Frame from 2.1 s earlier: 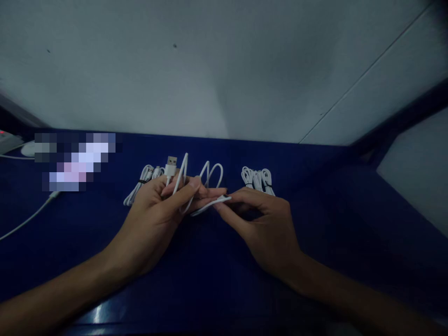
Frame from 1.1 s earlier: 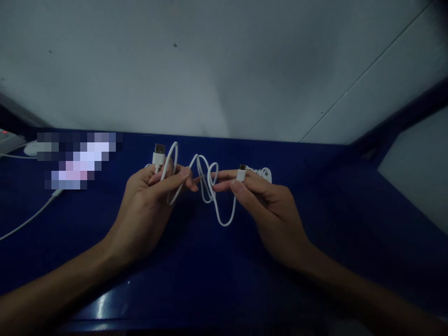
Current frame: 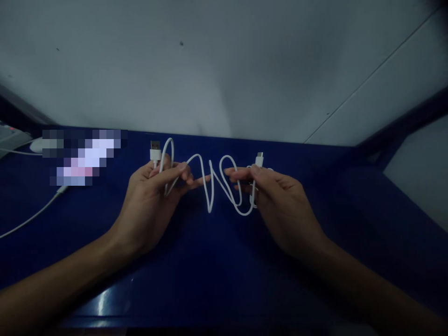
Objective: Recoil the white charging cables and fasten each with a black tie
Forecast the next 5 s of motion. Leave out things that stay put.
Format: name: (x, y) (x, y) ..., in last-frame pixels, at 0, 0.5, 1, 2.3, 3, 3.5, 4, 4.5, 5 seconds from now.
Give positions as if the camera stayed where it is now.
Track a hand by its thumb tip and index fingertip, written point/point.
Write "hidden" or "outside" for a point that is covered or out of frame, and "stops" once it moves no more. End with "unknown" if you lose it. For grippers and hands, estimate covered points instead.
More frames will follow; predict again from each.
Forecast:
white USB charging cable: (209, 177) (211, 180) (211, 180) (199, 185) (203, 188) (205, 191) (195, 187) (187, 175) (185, 176)
left hand: (191, 164)/(172, 182) (199, 173)/(174, 191) (195, 169)/(180, 179) (190, 169)/(173, 177) (196, 176)/(180, 185) (199, 177)/(179, 185) (187, 161)/(172, 163) (175, 157)/(160, 156) (171, 157)/(162, 156)
right hand: (250, 166)/(232, 175) (237, 173)/(229, 183) (237, 174)/(221, 183) (215, 208)/(215, 209) (221, 199)/(218, 200) (216, 206)/(207, 207) (252, 182)/(242, 191) (206, 218)/(199, 195) (207, 212)/(218, 230)

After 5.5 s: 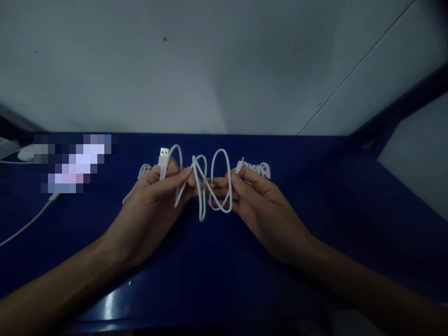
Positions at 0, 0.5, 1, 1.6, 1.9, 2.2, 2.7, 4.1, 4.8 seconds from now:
white USB charging cable: (199, 182) (211, 185) (215, 186) (224, 188) (229, 189) (227, 189) (220, 190) (218, 190) (214, 197)
left hand: (194, 171)/(180, 180) (198, 175)/(198, 177) (204, 177)/(216, 170) (206, 177)/(222, 176) (208, 180)/(224, 172) (209, 179)/(220, 166) (210, 178)/(219, 166) (205, 175)/(222, 166) (208, 177)/(219, 170)
right hand: (228, 172)/(221, 188) (234, 169)/(228, 183) (227, 174)/(217, 177) (235, 169)/(223, 177) (246, 163)/(228, 178) (244, 166)/(229, 170) (229, 173)/(216, 188) (227, 180)/(238, 172) (224, 178)/(220, 197)

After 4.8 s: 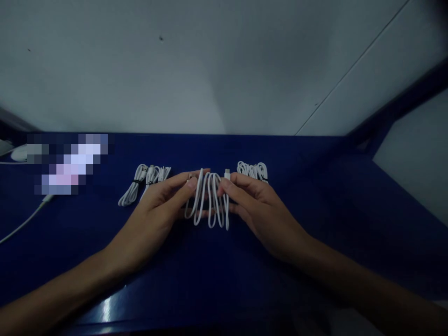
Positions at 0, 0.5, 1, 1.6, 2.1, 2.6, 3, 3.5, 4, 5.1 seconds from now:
white USB charging cable: (211, 198) (215, 199) (216, 199) (219, 195) (221, 201) (218, 200) (218, 202) (217, 202) (215, 205) (216, 206)
left hand: (204, 177)/(216, 170) (204, 182)/(209, 182) (213, 196)/(210, 182) (209, 188)/(208, 178) (211, 193)/(214, 190) (212, 192)/(217, 193) (212, 191)/(216, 193) (210, 192)/(214, 189) (209, 196)/(212, 190) (210, 197)/(214, 191)
right hand: (221, 178)/(216, 197) (219, 180)/(206, 192) (222, 180)/(214, 195) (226, 179)/(215, 199) (223, 181)/(216, 207) (222, 189)/(214, 211) (222, 187)/(216, 212) (218, 192)/(220, 218) stops

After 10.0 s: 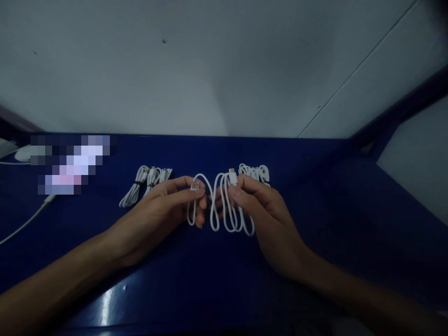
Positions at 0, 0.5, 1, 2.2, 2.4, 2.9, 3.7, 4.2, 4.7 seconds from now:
white USB charging cable: (221, 203) (221, 187) (218, 186) (215, 188) (212, 186) (216, 178) (219, 176) (221, 178) (224, 178)
left hand: (209, 187)/(211, 198) (202, 178)/(216, 180) (203, 179)/(208, 185) (212, 197)/(205, 186) (208, 192)/(197, 185) (205, 178)/(198, 174) (214, 190)/(195, 177) (213, 182)/(200, 176) (205, 176)/(206, 172)
right hand: (226, 185)/(226, 211) (240, 168)/(233, 177) (233, 174)/(230, 157) (231, 171)/(231, 186) (228, 173)/(227, 183) (231, 165)/(223, 169) (241, 163)/(232, 168) (244, 163)/(234, 168) (245, 162)/(237, 167)

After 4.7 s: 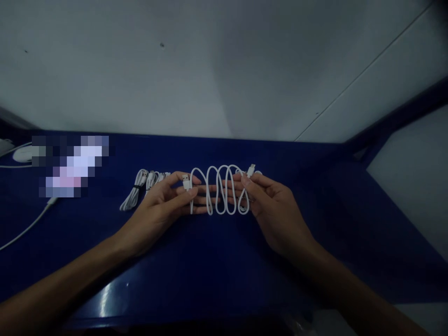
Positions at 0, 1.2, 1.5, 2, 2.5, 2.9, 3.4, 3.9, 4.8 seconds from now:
left hand: (202, 188)/(203, 184) (210, 201)/(196, 189) (210, 204)/(197, 191) (211, 205)/(196, 189) (212, 207)/(196, 190) (212, 207)/(196, 191) (208, 195)/(199, 188) (199, 187)/(204, 185) (196, 185)/(207, 181)

